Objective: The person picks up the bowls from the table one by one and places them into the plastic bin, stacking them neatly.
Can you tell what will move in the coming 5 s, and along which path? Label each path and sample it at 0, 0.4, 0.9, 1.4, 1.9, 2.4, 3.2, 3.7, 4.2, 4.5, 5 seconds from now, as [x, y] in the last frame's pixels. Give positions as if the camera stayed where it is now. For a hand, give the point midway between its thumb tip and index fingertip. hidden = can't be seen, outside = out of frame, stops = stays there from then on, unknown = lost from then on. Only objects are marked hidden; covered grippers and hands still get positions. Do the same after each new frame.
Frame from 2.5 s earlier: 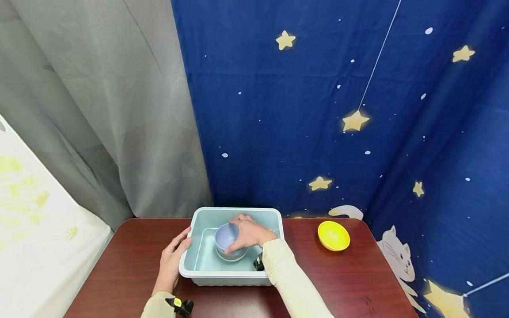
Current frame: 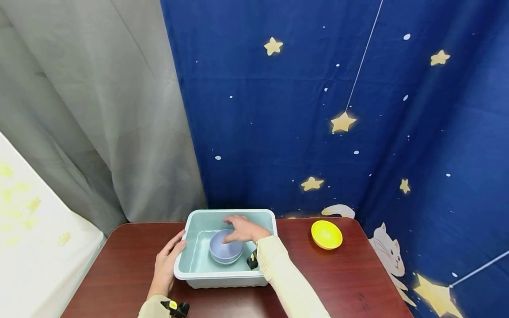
right hand: [218, 233] [217, 224] [229, 208] [248, 203] [272, 199] [299, 199] [321, 217] [324, 223] [322, 229] stops

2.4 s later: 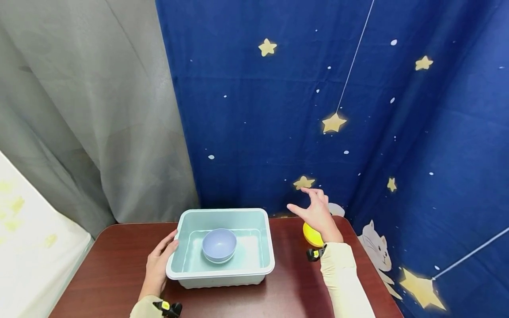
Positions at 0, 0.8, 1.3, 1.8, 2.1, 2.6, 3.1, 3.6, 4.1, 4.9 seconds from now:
yellow bowl: [317, 233] [317, 233] [317, 233] [316, 231] [316, 230] [315, 230] [315, 229] [314, 230] [313, 224] [305, 211]
right hand: [291, 198] [313, 215] [315, 221] [314, 227] [313, 229] [313, 230] [313, 232] [313, 233] [311, 226] [303, 212]

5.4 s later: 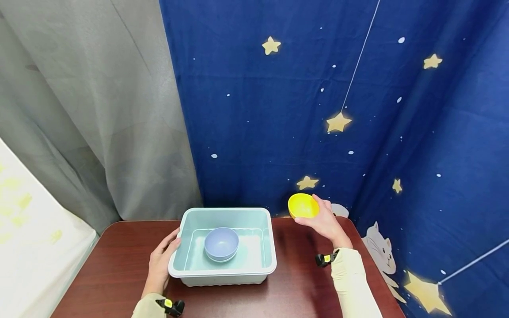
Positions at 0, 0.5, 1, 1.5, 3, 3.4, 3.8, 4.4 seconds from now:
yellow bowl: [304, 207] [293, 202] [285, 200] [275, 203] [238, 217] [230, 221] [225, 226] [221, 231]
right hand: [301, 207] [290, 202] [282, 200] [271, 203] [236, 216] [227, 220] [221, 225] [217, 231]

